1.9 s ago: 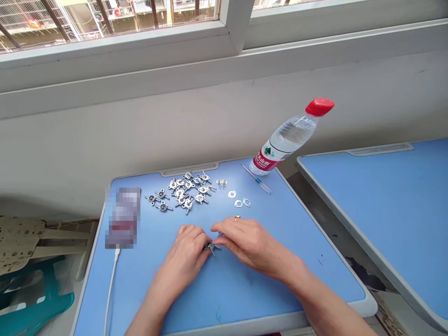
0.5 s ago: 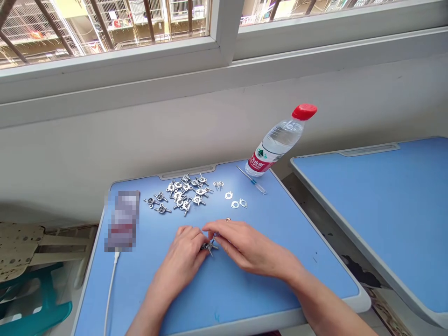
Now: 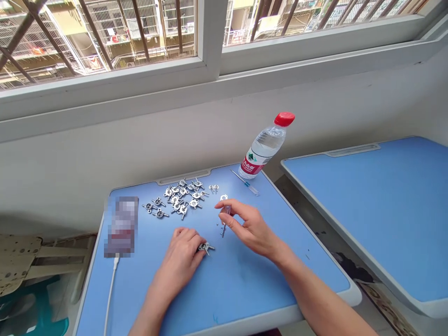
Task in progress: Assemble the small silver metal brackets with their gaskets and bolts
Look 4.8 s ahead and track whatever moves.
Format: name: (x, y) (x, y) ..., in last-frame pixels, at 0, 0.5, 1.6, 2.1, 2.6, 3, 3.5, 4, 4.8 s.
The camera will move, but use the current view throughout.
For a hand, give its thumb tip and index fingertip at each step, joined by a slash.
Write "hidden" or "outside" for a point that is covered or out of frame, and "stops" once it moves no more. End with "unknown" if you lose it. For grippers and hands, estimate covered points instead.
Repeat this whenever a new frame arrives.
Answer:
small clear-handled screwdriver: (226, 218) (226, 218) hidden hidden hidden (229, 228) (223, 237) (221, 262) (219, 245)
tiny silver bolt: hidden (218, 225) (216, 222) (216, 225) (216, 228) (216, 230) hidden hidden (208, 245)
left hand: (203, 248)/(207, 249) (199, 245)/(204, 230) (201, 247)/(205, 246) (202, 250)/(203, 247) (201, 251)/(203, 248) (200, 253)/(211, 246) (199, 250)/(205, 251) (197, 249)/(202, 254) (197, 248)/(203, 255)
right hand: (221, 214)/(215, 211) (227, 219)/(221, 222) (224, 219)/(222, 226) (222, 219)/(214, 224) (219, 222)/(216, 228) (219, 229)/(217, 234) (223, 236)/(220, 244) (220, 259)/(226, 271) (221, 241)/(219, 251)

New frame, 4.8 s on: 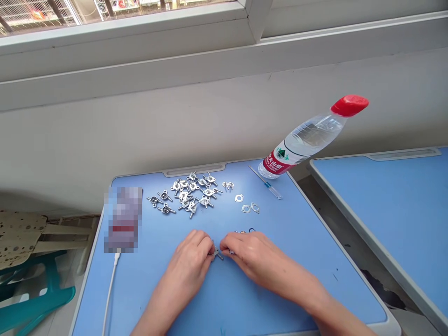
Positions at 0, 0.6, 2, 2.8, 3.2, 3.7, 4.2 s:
small clear-handled screwdriver: (232, 252) hidden (236, 230) (239, 239) (231, 245) (224, 252) (223, 251)
left hand: (206, 251)/(212, 261) (204, 251)/(212, 260) (207, 253)/(212, 260) (211, 254)/(219, 252) (211, 252)/(217, 253) stops
right hand: (235, 247)/(231, 259) (226, 246)/(226, 260) (231, 232)/(224, 240) (233, 239)/(227, 250) (227, 246)/(221, 256) (226, 252)/(213, 257) (226, 252)/(208, 250)

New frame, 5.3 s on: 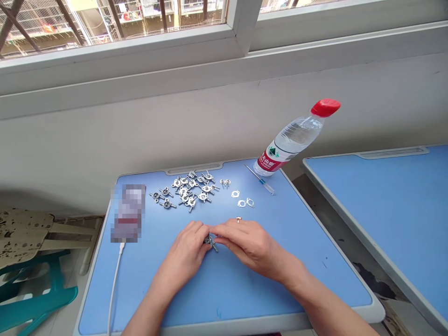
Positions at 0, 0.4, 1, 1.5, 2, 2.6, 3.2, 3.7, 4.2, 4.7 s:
small clear-handled screwdriver: (215, 236) (218, 232) (225, 228) (226, 230) (225, 229) (224, 228) (225, 229) (224, 232) (225, 224) (223, 230)
right hand: (221, 235)/(208, 235) (224, 232)/(207, 227) (227, 224)/(217, 223) (231, 223)/(216, 224) (235, 222)/(216, 222) (233, 224)/(211, 216) (229, 225)/(215, 223) (227, 228)/(216, 229) (231, 221)/(213, 213) (226, 226)/(214, 224)

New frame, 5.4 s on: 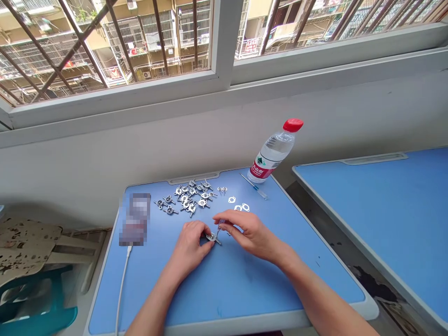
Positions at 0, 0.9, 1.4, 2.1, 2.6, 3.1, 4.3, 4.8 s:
small clear-handled screwdriver: (219, 228) (217, 229) (212, 229) (210, 232) (211, 231) (214, 230) stops
right hand: (223, 223)/(213, 223) (223, 224)/(212, 226) (222, 227)/(208, 228) (219, 232)/(203, 233) (216, 229)/(203, 225) (215, 225)/(203, 221) (217, 227)/(201, 220) (213, 226)/(208, 224)

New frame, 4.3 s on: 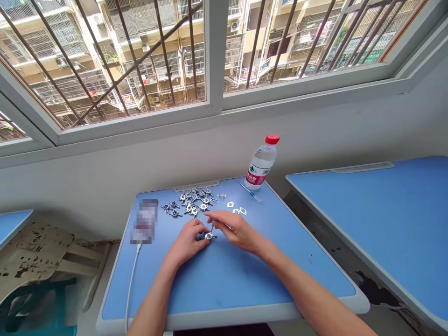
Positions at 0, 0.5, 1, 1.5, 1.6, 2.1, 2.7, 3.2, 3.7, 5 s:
right hand: (215, 222)/(202, 216) (211, 221)/(208, 220) (214, 221)/(207, 222) (217, 222)/(205, 220) (216, 222)/(208, 224) (217, 221)/(204, 217) (216, 221)/(205, 218) (215, 221)/(212, 224) (219, 220)/(211, 221) (216, 221)/(219, 226)

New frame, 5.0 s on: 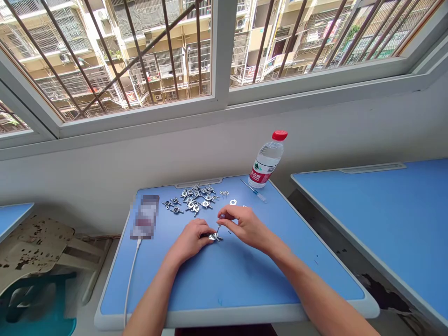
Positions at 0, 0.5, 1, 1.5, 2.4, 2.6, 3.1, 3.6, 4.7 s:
small clear-handled screwdriver: (221, 222) (221, 224) (220, 225) (218, 225) (220, 223) (220, 224) (218, 223) (214, 226) (212, 230)
right hand: (218, 217)/(221, 223) (223, 222)/(209, 217) (218, 221)/(216, 226) (222, 220)/(211, 221) (222, 220)/(213, 218) (221, 220)/(217, 226) (220, 217)/(215, 220) (215, 222)/(210, 228) (214, 226)/(204, 229)

